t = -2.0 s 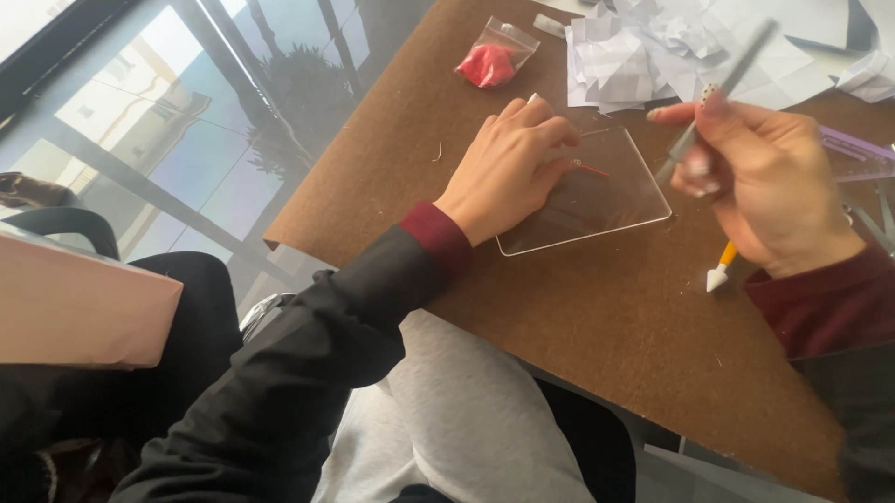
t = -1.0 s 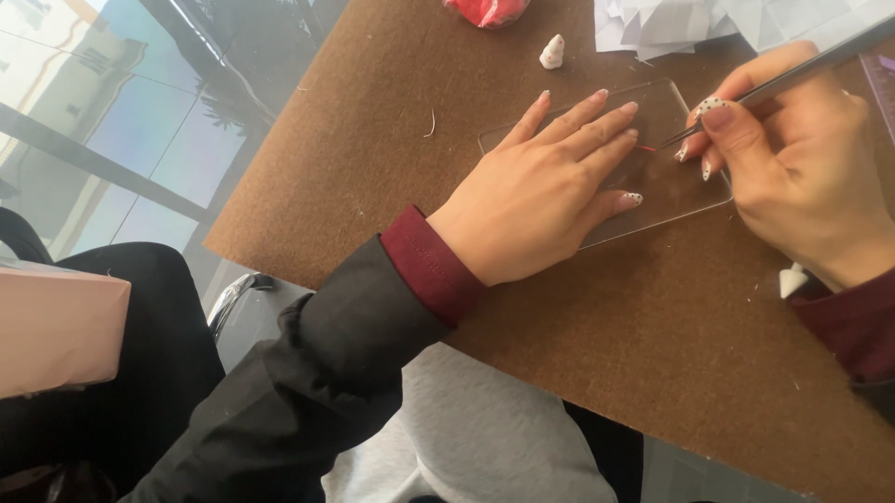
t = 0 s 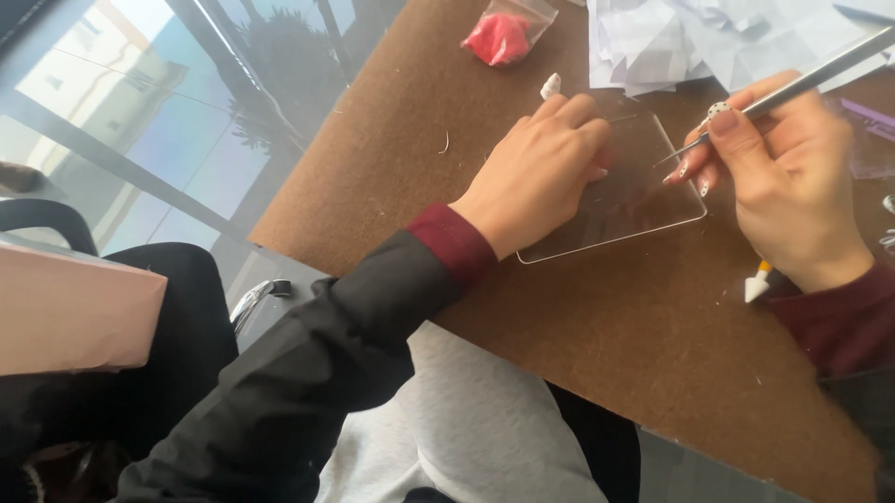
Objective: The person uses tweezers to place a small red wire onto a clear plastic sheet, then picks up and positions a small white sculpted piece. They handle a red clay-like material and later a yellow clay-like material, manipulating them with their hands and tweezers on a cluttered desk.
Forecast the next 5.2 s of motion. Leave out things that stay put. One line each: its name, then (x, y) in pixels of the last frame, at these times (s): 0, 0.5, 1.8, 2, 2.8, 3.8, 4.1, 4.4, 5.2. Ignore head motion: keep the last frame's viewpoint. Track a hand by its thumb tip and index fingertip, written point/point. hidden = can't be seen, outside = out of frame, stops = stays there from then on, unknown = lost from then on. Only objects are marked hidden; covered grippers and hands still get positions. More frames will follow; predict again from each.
metal tweezers: (783, 94) (759, 108) (629, 179) stops
thin red clay strand: hidden hidden hidden (592, 51) outside (520, 248) (496, 251) (496, 261) (496, 289)
small plastic bag of red clay: (503, 34) (503, 34) (503, 34) (503, 34) (510, 6) (465, 295) (441, 290) (425, 279) (444, 347)
left hand: (595, 166)/(585, 166) (519, 134)/(533, 117) (563, 28)/(541, 83) (593, 41)/(604, 75) (516, 27)/(484, 12) (462, 324)/(482, 243) (536, 357)/(446, 325) (439, 297)/(441, 344) (390, 316)/(416, 377)
right hand: (713, 107)/(718, 126) (697, 125)/(693, 138) (592, 87)/(573, 21) (586, 78)/(578, 51) (672, 13)/(646, 49) (518, 267)/(505, 277) (487, 271)/(487, 283) (465, 294)/(446, 295) (493, 302)/(487, 331)

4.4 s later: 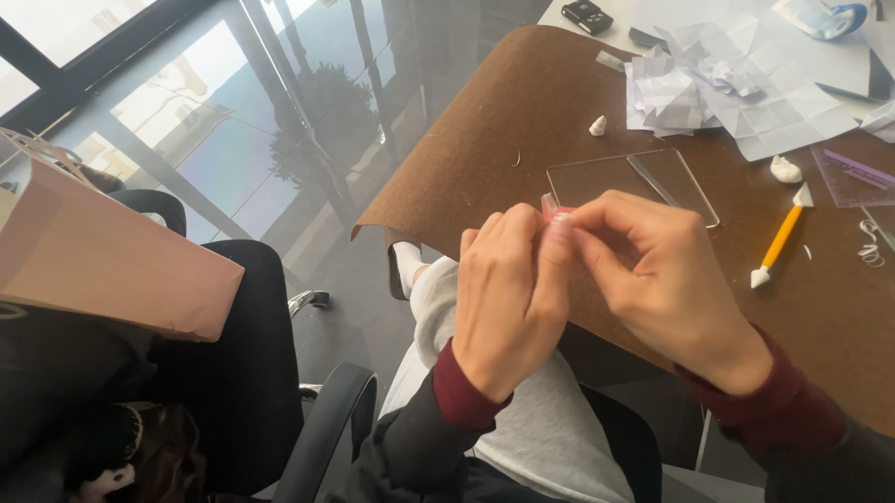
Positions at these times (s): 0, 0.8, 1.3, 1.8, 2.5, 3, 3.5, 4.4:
thin red clay strand: (584, 216) (584, 232) (578, 263) hidden hidden hidden hidden hidden
small plastic bag of red clay: (550, 212) (561, 251) (552, 292) (560, 287) (564, 296) (567, 301) (554, 299) (550, 309)
left hand: (555, 226)/(545, 266) (529, 231)/(538, 274) (601, 317)/(585, 247) (601, 301)/(579, 241) (547, 292)/(580, 232) (559, 261)/(563, 280) (547, 254)/(557, 277) (553, 272)/(550, 290)
right hand: (565, 232)/(550, 235) (582, 239)/(575, 260) (579, 275)/(586, 301) (590, 257)/(592, 273) (557, 330)/(576, 354) (584, 278)/(587, 272) (580, 281)/(592, 298) (561, 294)/(566, 307)

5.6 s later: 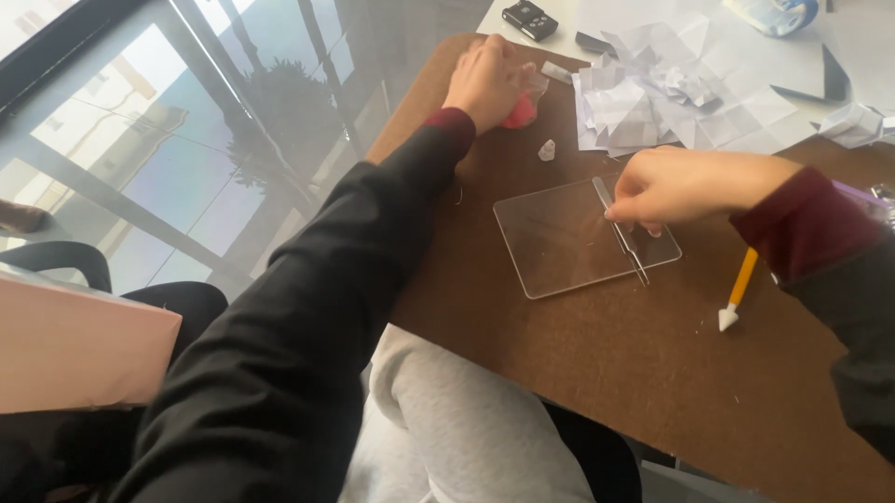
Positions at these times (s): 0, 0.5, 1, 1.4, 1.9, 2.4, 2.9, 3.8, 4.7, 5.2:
metal tweezers: (620, 229) (622, 232) (600, 151) (594, 152) (673, 120) (752, 172) (736, 197) (722, 214) stops
left hand: (527, 66)/(511, 61) (594, 176)/(590, 184) (620, 207)/(638, 231) (618, 203)/(619, 237) (617, 223)/(616, 239) (617, 223)/(607, 228) (621, 227)/(610, 220) (627, 236)/(601, 224) (629, 243)/(602, 229) (631, 244)/(606, 228)
right hand: (608, 211)/(656, 229) (598, 230)/(650, 233) (605, 175)/(629, 194) (590, 164)/(587, 188) (666, 103)/(660, 130) (707, 182)/(707, 172) (675, 208)/(687, 201) (689, 221)/(699, 218) (683, 233)/(690, 229) (678, 226)/(684, 228)

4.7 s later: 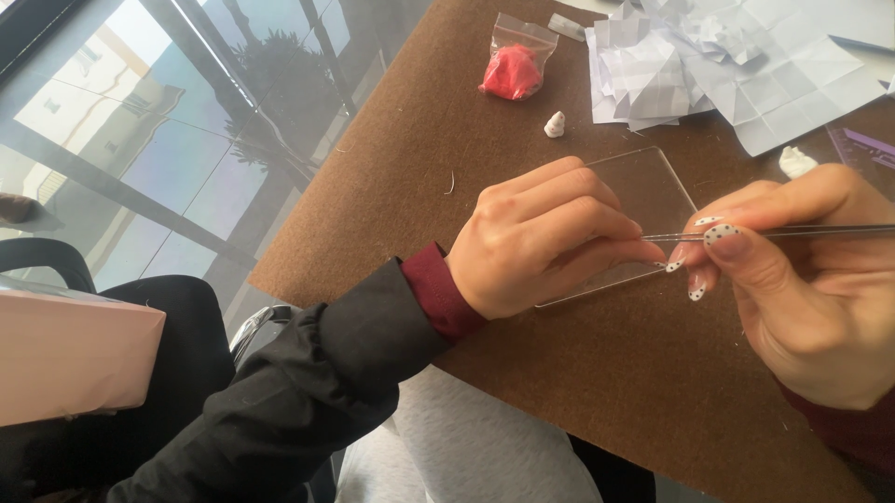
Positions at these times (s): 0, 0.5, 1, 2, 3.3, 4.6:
metal tweezers: (797, 231) (800, 223) (826, 190) (798, 206) (790, 193) (829, 166)
left hand: (659, 253)/(624, 235) (663, 254)/(628, 232) (646, 230)/(656, 209) (640, 212)/(648, 213) (641, 215)/(648, 219) (620, 205)/(654, 211)
right hand: (728, 234)/(739, 229) (723, 225)/(730, 227) (751, 183)/(757, 191) (725, 194)/(749, 193) (730, 185)/(740, 196) (764, 152)/(784, 179)

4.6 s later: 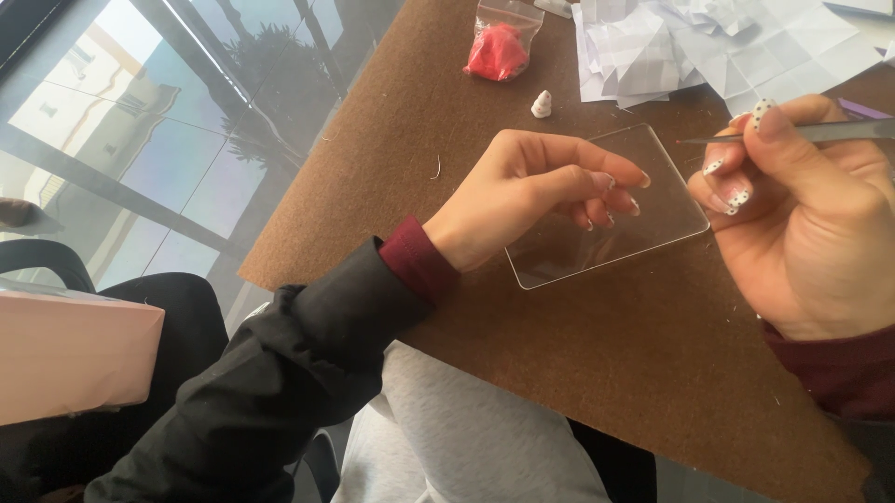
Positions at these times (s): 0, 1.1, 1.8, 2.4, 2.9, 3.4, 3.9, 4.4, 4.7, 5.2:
metal tweezers: (818, 131) (819, 130) (806, 129) (784, 136) (773, 162) (806, 129) (798, 134) (791, 142) (787, 145) (788, 148)
left hand: (605, 181)/(641, 185) (634, 199)/(581, 218) (630, 206)/(583, 212) (612, 229)/(603, 184) (631, 189)/(618, 198) (613, 153)/(612, 190) (637, 194)/(608, 198) (630, 210)/(603, 203) (634, 195)/(624, 199) (622, 196)/(625, 200)
right hand: (752, 120)/(772, 148) (743, 120)/(758, 140) (719, 126)/(736, 146) (688, 146)/(696, 156) (654, 172)/(672, 171) (721, 126)/(741, 133) (716, 137)/(731, 140) (709, 139)/(717, 159) (704, 145)/(713, 164) (707, 149)/(716, 166)

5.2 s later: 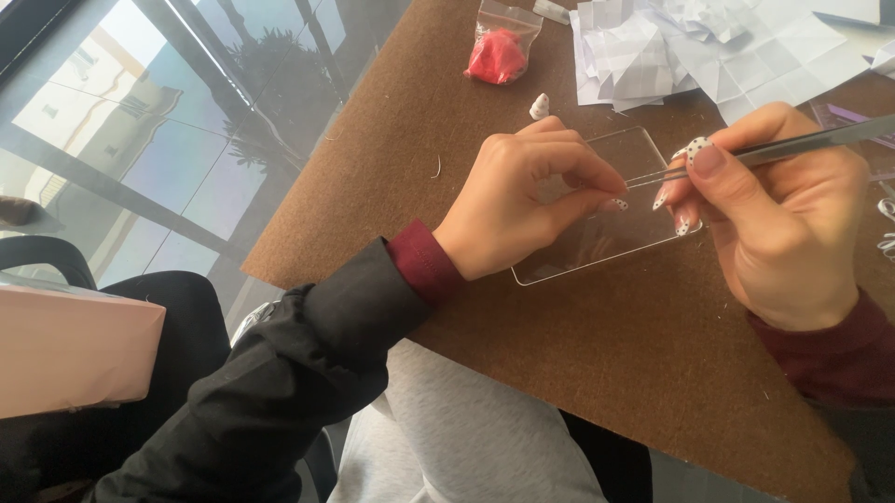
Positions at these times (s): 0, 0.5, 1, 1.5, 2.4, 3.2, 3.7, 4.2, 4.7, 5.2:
left hand: (614, 195)/(617, 198) (627, 197)/(619, 202) (626, 208)/(615, 204) (624, 209)/(611, 207) (629, 214)/(610, 212) (629, 213)/(613, 215) (626, 205)/(625, 208) (625, 214)/(617, 213) stops
right hand: (695, 150)/(704, 167) (705, 139)/(710, 169) (697, 145)/(710, 172) (697, 149)/(707, 176) (696, 147)/(707, 177) (708, 142)/(713, 175) (700, 150)/(711, 141) (682, 152)/(698, 155) (675, 157)/(689, 158) (691, 144)/(706, 145)

